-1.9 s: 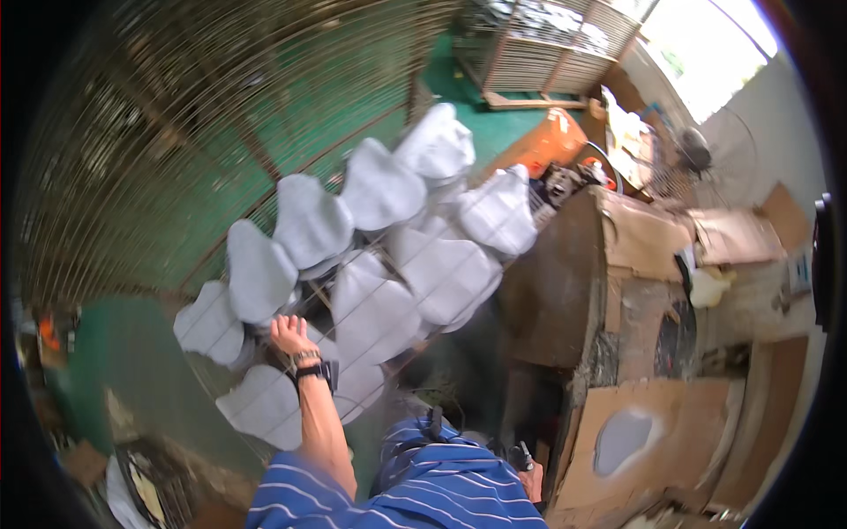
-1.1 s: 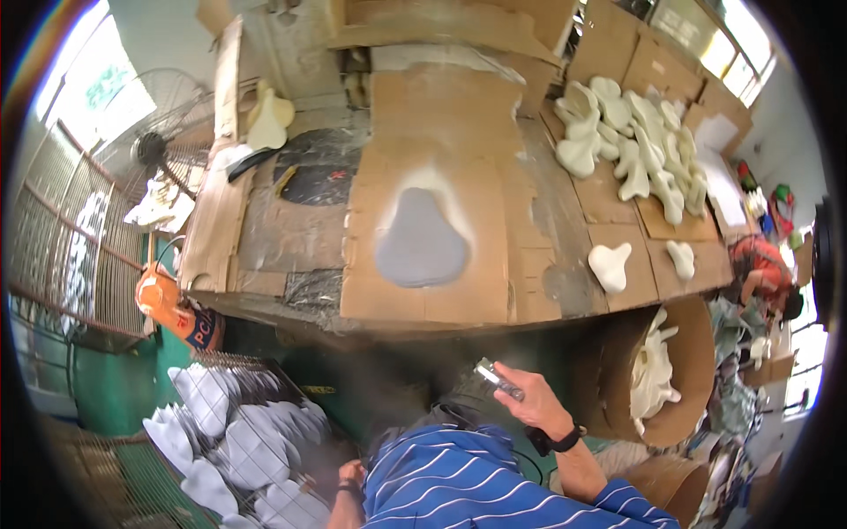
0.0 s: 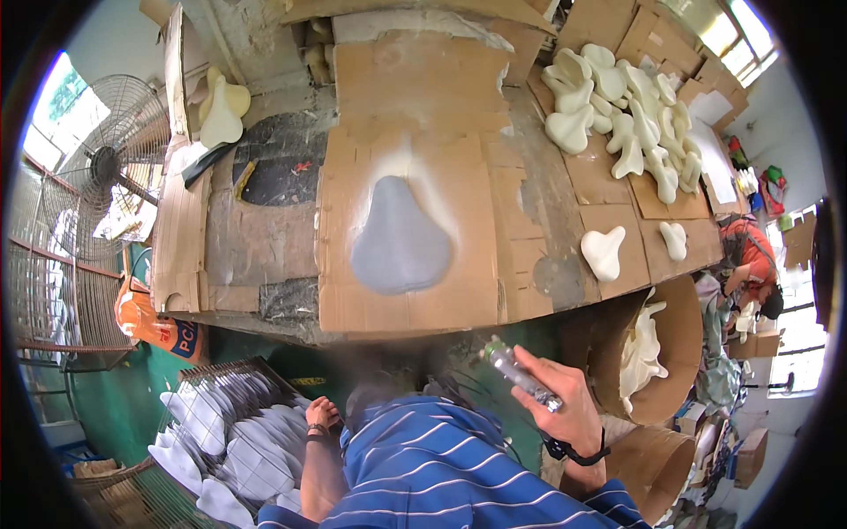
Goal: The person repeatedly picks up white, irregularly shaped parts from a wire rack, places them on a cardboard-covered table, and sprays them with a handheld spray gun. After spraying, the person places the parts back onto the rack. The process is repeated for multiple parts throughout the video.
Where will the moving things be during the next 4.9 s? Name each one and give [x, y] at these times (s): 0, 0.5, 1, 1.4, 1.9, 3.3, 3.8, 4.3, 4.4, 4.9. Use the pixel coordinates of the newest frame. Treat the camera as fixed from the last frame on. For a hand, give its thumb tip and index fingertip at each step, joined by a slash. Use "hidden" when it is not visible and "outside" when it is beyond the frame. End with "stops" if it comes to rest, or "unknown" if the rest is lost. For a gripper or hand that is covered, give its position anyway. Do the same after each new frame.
metal spray gun: [519, 374] [514, 380] [520, 333] [520, 348] [518, 349] [541, 394] [563, 395] [551, 387] [547, 386] [541, 383]
left hand: [327, 401]/[326, 396] [332, 405]/[332, 401] [329, 399]/[329, 394] [331, 396]/[331, 392] [332, 391]/[333, 390] [337, 318]/[335, 314] [357, 277]/[350, 271] [354, 267]/[349, 267] [343, 272]/[330, 267] [385, 308]/[406, 287]
right hand: [519, 392]/[522, 346] [515, 401]/[514, 353] [513, 350]/[521, 306] [515, 363]/[520, 315] [515, 366]/[519, 314] [543, 409]/[546, 367] [555, 411]/[568, 372] [544, 402]/[556, 368] [543, 401]/[553, 366] [535, 397]/[543, 365]

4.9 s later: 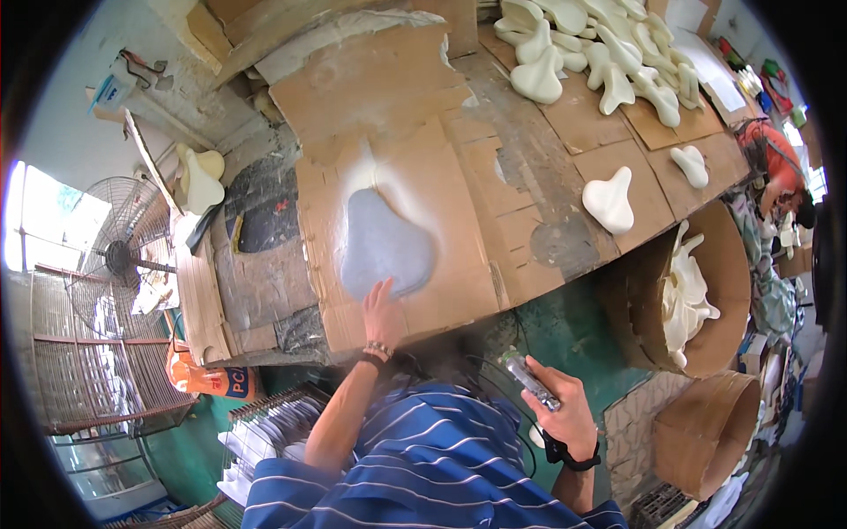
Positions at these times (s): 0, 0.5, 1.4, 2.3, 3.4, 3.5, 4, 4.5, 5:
metal spray gun: [531, 380] [511, 379] [499, 386] [497, 381] [501, 384] [501, 383] [502, 379] [509, 376] [506, 370]
grey saddle-shaped cover: [384, 247] [384, 247] [384, 247] [384, 247] [384, 247] [384, 247] [380, 248] [327, 185] [268, 361]
left hand: [388, 317]/[402, 293] [394, 319]/[404, 290] [377, 312]/[387, 280] [421, 331]/[419, 310] [367, 314]/[353, 301] [366, 299]/[350, 286] [359, 281]/[344, 276] [298, 206]/[295, 195] [268, 390]/[260, 366]
right hand: [526, 395]/[530, 359] [508, 393]/[510, 358] [498, 398]/[502, 366] [496, 394]/[500, 362] [500, 396]/[503, 366] [501, 397]/[504, 367] [502, 393]/[505, 363] [510, 390]/[512, 360] [510, 383]/[499, 357]

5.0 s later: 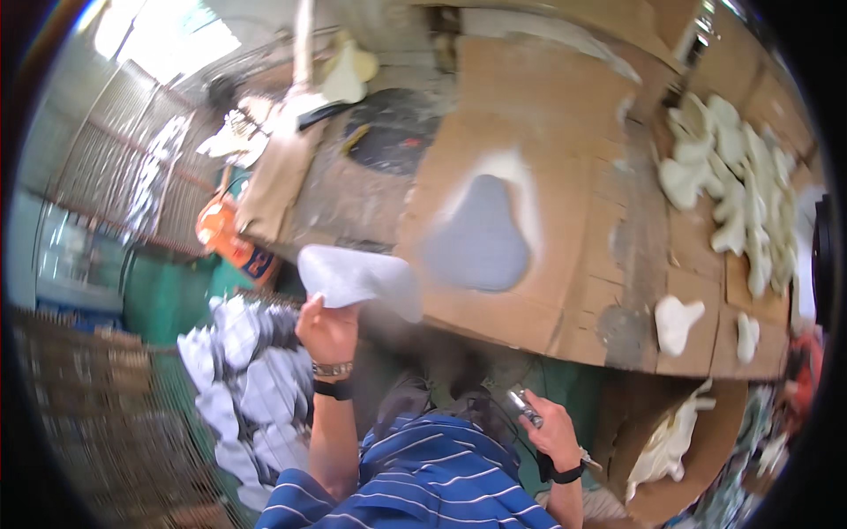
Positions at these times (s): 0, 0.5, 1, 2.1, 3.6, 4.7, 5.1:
metal spray gun: [525, 407] [475, 389] [367, 433] [370, 435] [500, 418] [521, 442] [519, 455]
grey saddle-shaped cover: [359, 279] [238, 459] outside outside hidden hidden hidden
left hand: [316, 300]/[321, 273] [249, 479]/[240, 461] outside outside [356, 440]/[355, 435] [462, 291]/[465, 283] [498, 287]/[504, 277]
right hand: [522, 421]/[527, 393] [480, 396]/[471, 386] [373, 440]/[366, 432] [372, 444]/[367, 429] [496, 431]/[507, 411] [506, 455]/[539, 421] [503, 464]/[536, 436]

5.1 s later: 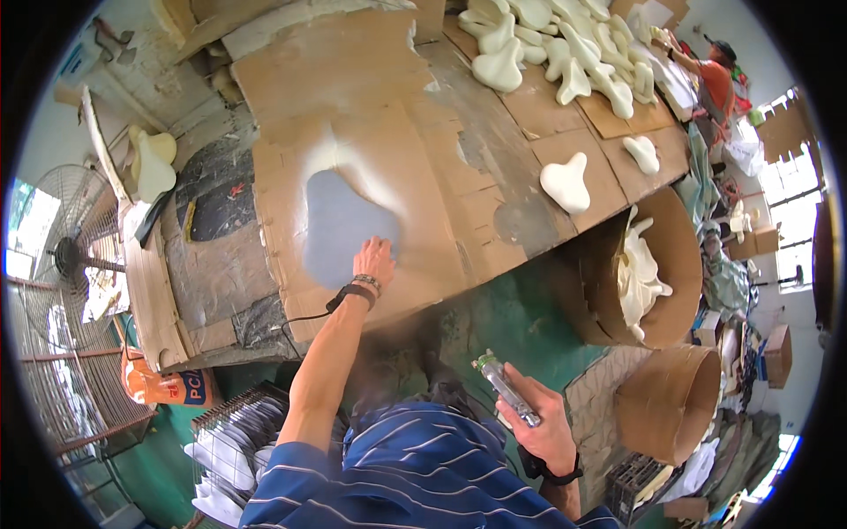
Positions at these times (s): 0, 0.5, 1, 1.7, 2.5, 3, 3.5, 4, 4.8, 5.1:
metal spray gun: [507, 389] [501, 378] [496, 382] [480, 387] [471, 381] [497, 388] [450, 363] [463, 363] [478, 372] [471, 391]
left hand: [386, 261]/[385, 249] [383, 254]/[384, 249] [383, 265]/[384, 259] [374, 271]/[358, 245] [326, 412]/[322, 403] [327, 402]/[325, 393] [331, 406]/[329, 398] [331, 400]/[328, 392] [331, 399]/[332, 391] [333, 395]/[333, 388]
right hand: [500, 405]/[507, 364] [498, 395]/[505, 357] [491, 398]/[497, 360] [475, 401]/[478, 364] [466, 400]/[462, 354] [496, 406]/[489, 360] [451, 380]/[439, 331] [457, 380]/[453, 333] [474, 389]/[471, 340] [480, 404]/[462, 357]

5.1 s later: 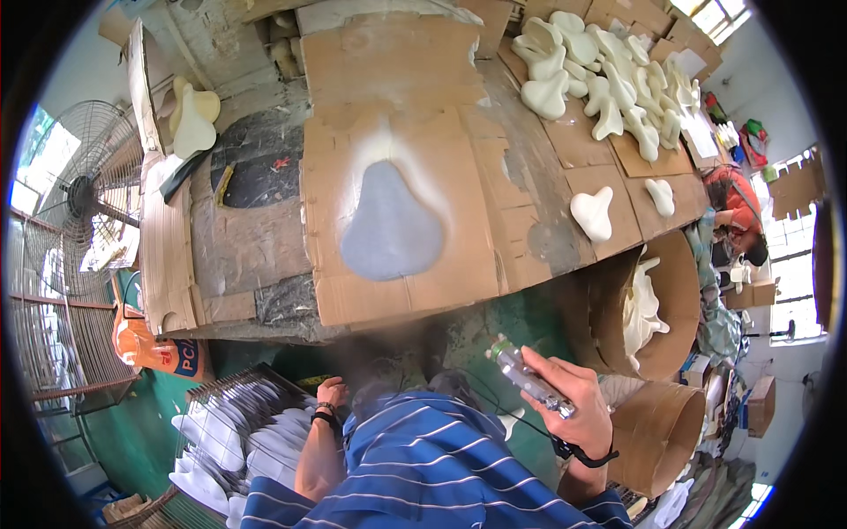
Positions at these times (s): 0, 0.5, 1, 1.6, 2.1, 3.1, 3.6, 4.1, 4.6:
metal spray gun: [531, 377] [537, 359] [570, 373] [563, 391] [561, 378] [502, 317] [482, 286] [429, 332] [374, 377]
grey saddle-shaped cover: [390, 227] [390, 227] [390, 227] [390, 227] [394, 223] [394, 193] outside outside outside
left hand: [341, 385]/[341, 378] [340, 388]/[343, 381] [345, 385]/[344, 377] [341, 339]/[341, 339] [355, 268]/[347, 264] [275, 257]/[271, 233] [312, 488]/[294, 473] outside outside
right hand: [533, 390]/[530, 344] [529, 378]/[533, 331] [565, 392]/[570, 347] [565, 405]/[567, 359] [559, 406]/[560, 348] [502, 331]/[500, 306] [485, 294]/[486, 291] [443, 341]/[442, 334] [390, 381]/[388, 374]

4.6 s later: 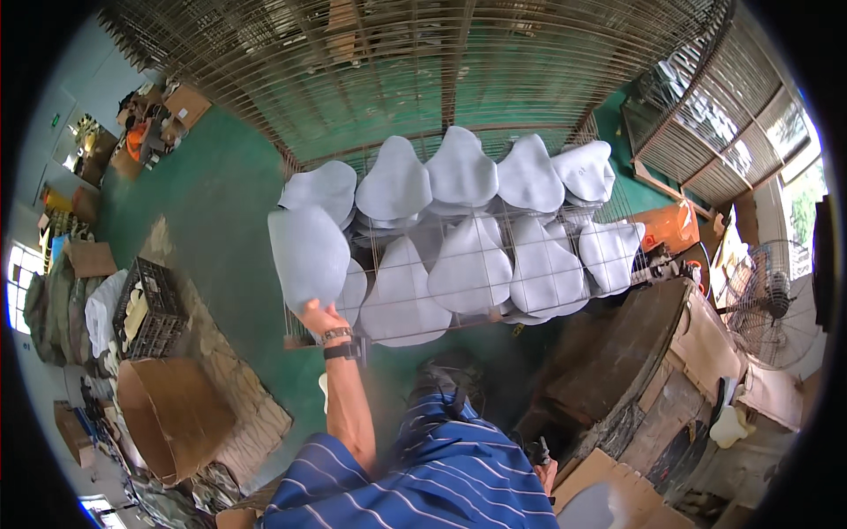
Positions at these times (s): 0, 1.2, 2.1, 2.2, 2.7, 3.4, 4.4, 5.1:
metal spray gun: [543, 451] outside outside outside outside outside outside outside
left hand: [311, 301]/[304, 296] [485, 360]/[488, 354] [519, 371]/[520, 371] [531, 371]/[531, 372] [538, 368]/[537, 367] [538, 377]/[537, 375] [540, 378]/[538, 377] [589, 474]/[595, 474]
right hand: [532, 461]/[534, 459] outside outside outside outside outside outside outside

